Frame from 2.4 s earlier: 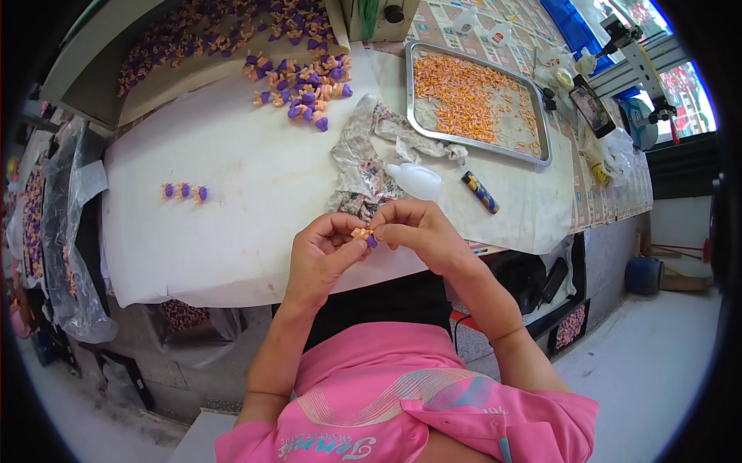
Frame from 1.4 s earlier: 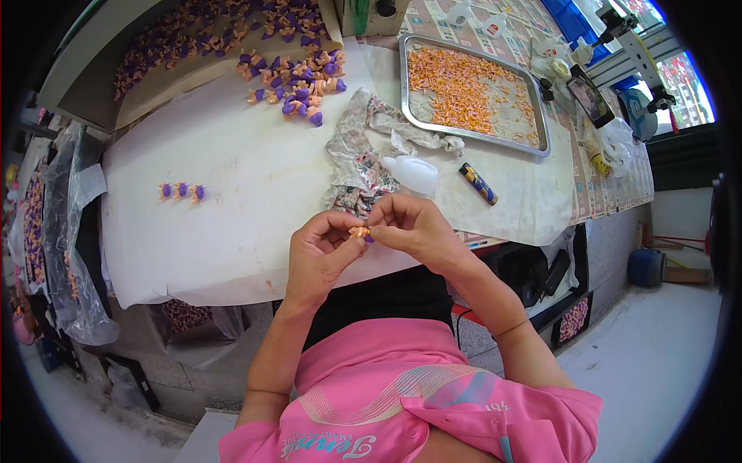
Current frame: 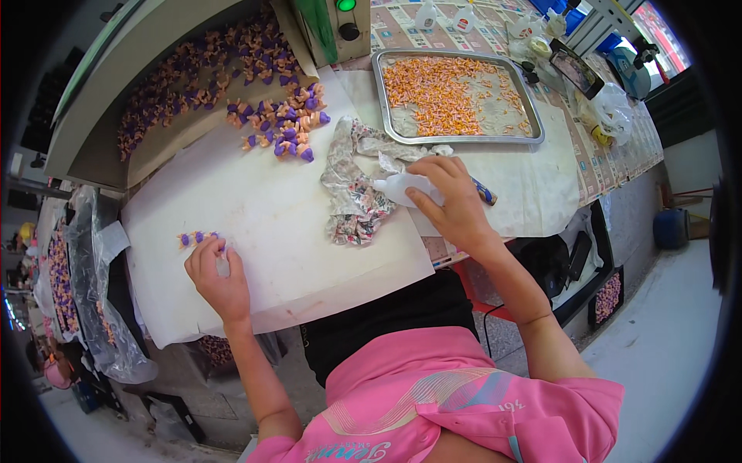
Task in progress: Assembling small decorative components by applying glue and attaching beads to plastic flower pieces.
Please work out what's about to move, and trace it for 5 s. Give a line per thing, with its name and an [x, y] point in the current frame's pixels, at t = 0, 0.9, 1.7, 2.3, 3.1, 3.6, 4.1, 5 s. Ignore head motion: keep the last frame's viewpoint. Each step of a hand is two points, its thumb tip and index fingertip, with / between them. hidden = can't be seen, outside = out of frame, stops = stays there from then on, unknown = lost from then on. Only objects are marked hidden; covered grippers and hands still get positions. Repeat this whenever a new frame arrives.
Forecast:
white plastic glue bottle: [408, 190] [415, 217] [407, 246] [402, 245] [419, 237] [393, 200] [396, 194] [396, 194]
purple and peach plastic piece: [281, 148] [288, 160] [345, 241] [345, 244] [347, 245] [344, 249] [347, 250] [356, 260]
left hand: [226, 252]/[221, 242] [292, 168]/[291, 154] [334, 252]/[329, 238] [337, 254]/[331, 240] [343, 256]/[337, 241] [358, 259]/[350, 239] [358, 262]/[351, 245] [356, 274]/[352, 258]
right hand: [417, 189]/[418, 169] [413, 239]/[417, 203] [380, 266]/[390, 236] [373, 268]/[386, 237] [395, 260]/[406, 233] [408, 204]/[416, 185] [429, 102]/[428, 98] [367, 276]/[369, 262]

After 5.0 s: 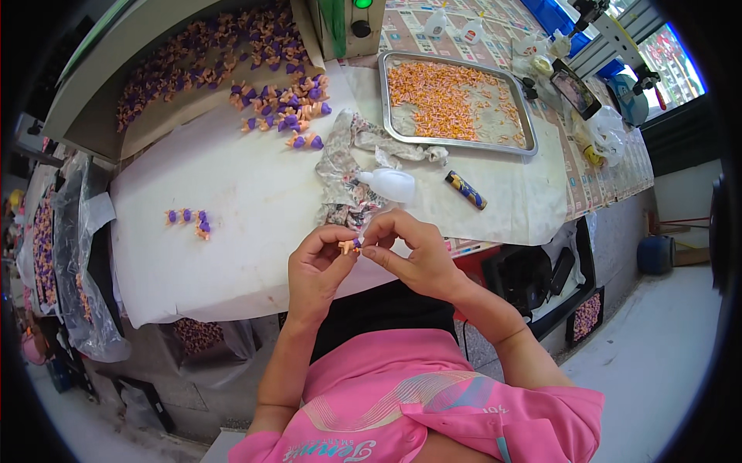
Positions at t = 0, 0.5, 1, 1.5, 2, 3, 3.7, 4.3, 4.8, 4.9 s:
white plastic glue bottle: [391, 184] [391, 184] [391, 184] [391, 184] [391, 184] [410, 181] [407, 240] [402, 240] [412, 236] [415, 228]
purple and peach plastic piece: [350, 244] [361, 256] [366, 260] [362, 265] [316, 242] [217, 218] stops
purple and peach plastic piece: [297, 141] [297, 141] [297, 141] [297, 141] [297, 141] [299, 142] [340, 235] stops
left hand: [354, 251]/[352, 234] [367, 263]/[366, 247] [369, 267]/[372, 251] [366, 270]/[368, 256] [319, 252]/[320, 243] [310, 140]/[306, 129] [344, 241]/[336, 226] [343, 242]/[337, 228] [348, 242]/[342, 227] [350, 241]/[342, 226]
right hand: [367, 252]/[370, 238] [380, 263]/[388, 253] [382, 263]/[397, 255] [378, 268]/[392, 257] [386, 247]/[388, 233] [419, 196]/[429, 166] [389, 257]/[404, 226] [385, 256]/[397, 228] [396, 249]/[411, 224] [404, 240]/[418, 217]

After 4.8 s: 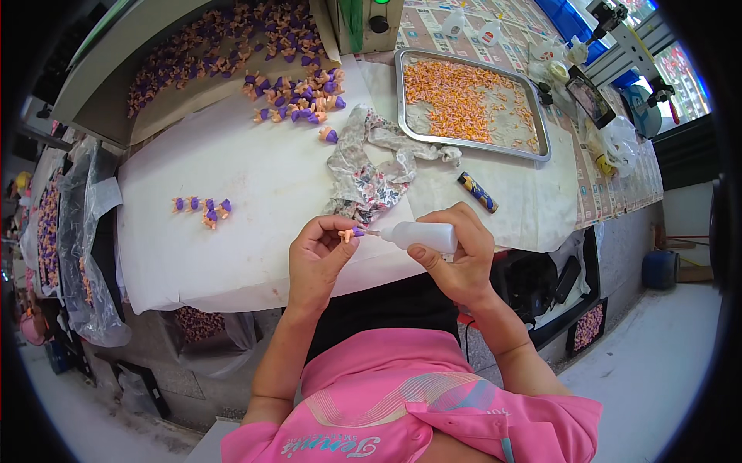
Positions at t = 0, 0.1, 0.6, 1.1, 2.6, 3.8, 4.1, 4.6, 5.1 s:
white plastic glue bottle: [422, 236] [426, 228] [405, 196] [405, 190] [405, 190] [405, 190] [411, 192] [407, 193] [423, 207]
purple and peach plastic piece: [351, 234] [353, 232] [363, 239] [360, 240] [370, 257] [269, 231] [252, 226] [227, 219] [227, 219]
purple and peach plastic piece: [329, 135] [329, 135] [329, 135] [329, 135] [329, 135] [329, 135] [329, 135] [330, 139] [313, 215]
left hand: [358, 239]/[352, 223] [360, 238]/[352, 222] [376, 246]/[367, 229] [373, 250]/[362, 228] [373, 262]/[371, 248] [275, 238]/[272, 227] [252, 208]/[253, 195] [338, 139]/[347, 127] [308, 222]/[312, 206]
right hand: [407, 249]/[424, 224] [415, 240]/[431, 217] [436, 189]/[441, 173] [434, 99]/[435, 96] [383, 261]/[393, 254] [393, 253]/[393, 244] [432, 194]/[435, 177] [418, 205]/[427, 177] [412, 223]/[426, 201]

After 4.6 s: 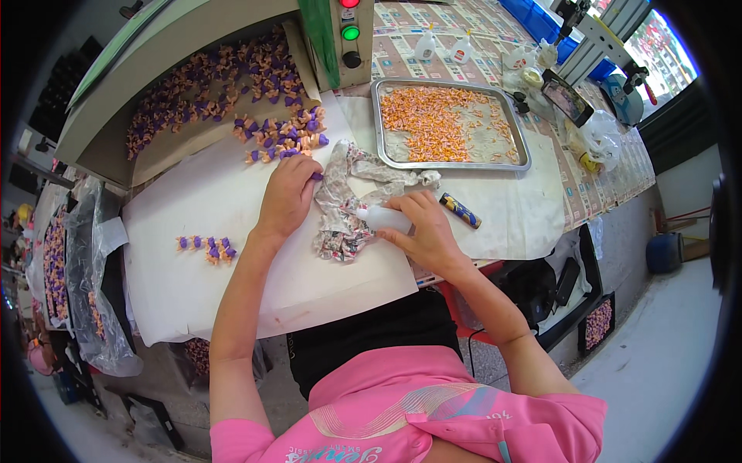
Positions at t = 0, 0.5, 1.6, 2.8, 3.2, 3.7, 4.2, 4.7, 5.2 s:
white plastic glue bottle: [386, 219] [403, 231] [401, 260] [370, 228] [373, 218] stops
purple and peach plastic piece: [315, 175] [301, 247] [339, 263] [334, 275] [341, 274] [343, 281] [338, 282] [338, 278] [335, 275]
left hand: [313, 181]/[319, 170] [293, 254]/[294, 241] [328, 268]/[326, 255] [336, 274]/[333, 262] [345, 279]/[342, 264] [348, 288]/[345, 274] [341, 289]/[338, 274] [339, 283]/[336, 268] [333, 279]/[331, 267]
right hand: [386, 231]/[392, 206] [378, 248]/[389, 227] [362, 276]/[374, 252] [375, 229]/[384, 212] [411, 144]/[410, 133] [403, 130]/[406, 127] [401, 132]/[403, 129] [396, 135]/[401, 133] [346, 281]/[346, 273]

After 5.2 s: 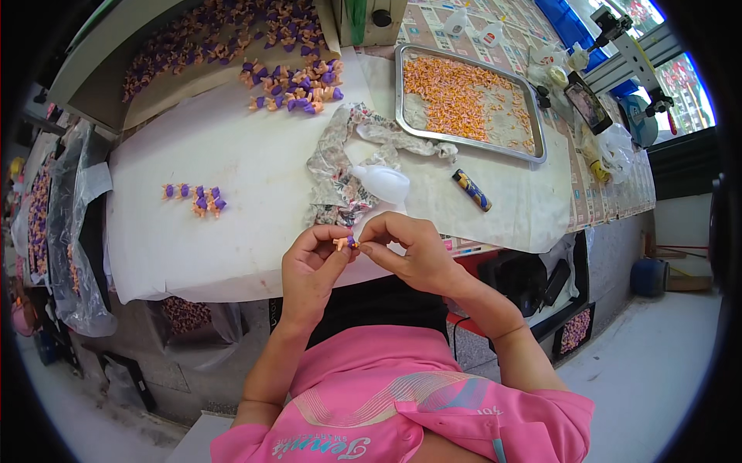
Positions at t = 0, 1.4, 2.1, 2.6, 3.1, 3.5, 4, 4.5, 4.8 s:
white plastic glue bottle: [384, 183] [384, 183] [384, 183] [384, 183] [385, 182] [386, 186] [418, 210] [423, 239] [417, 239]
purple and peach plastic piece: [345, 242] [360, 259] [355, 258] [286, 226] [236, 204] stops
purple and peach plastic piece: [257, 103] [257, 103] [257, 103] [257, 103] [257, 103] [256, 101] [318, 203] [351, 237] hidden
left hand: [348, 246]/[347, 232] [369, 262]/[370, 248] [363, 267]/[362, 249] [295, 231]/[294, 221] [258, 167]/[259, 153] [264, 101]/[265, 88] [335, 210]/[328, 194] [362, 249]/[353, 230] unknown
right hand: [365, 250]/[365, 241] [380, 263]/[388, 254] [375, 261]/[378, 245] [382, 245]/[388, 237] [414, 177]/[420, 155] [407, 204]/[419, 172] [426, 226]/[436, 201] [414, 261]/[430, 232] [409, 261]/[424, 231]

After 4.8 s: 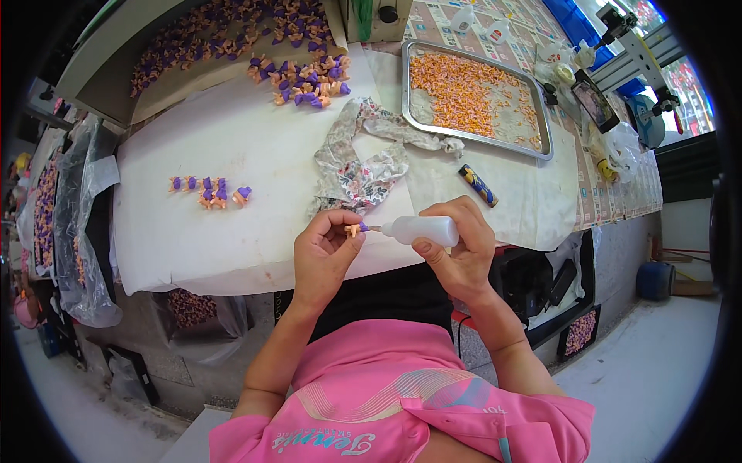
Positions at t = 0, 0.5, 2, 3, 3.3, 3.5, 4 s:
white plastic glue bottle: [422, 230] [423, 229] [392, 171] stops
purple and peach plastic piece: hidden hidden [366, 228] [359, 230] [355, 238] [359, 241] [368, 244]
tiny orange bead: hidden hidden hidden [391, 201] [366, 239] [367, 242] [375, 242]
right hand: [410, 245]/[427, 216] [412, 241]/[428, 213] [456, 101]/[456, 100] [400, 200]/[397, 195] [373, 244]/[372, 234] [375, 247]/[376, 234] [382, 247]/[388, 234]

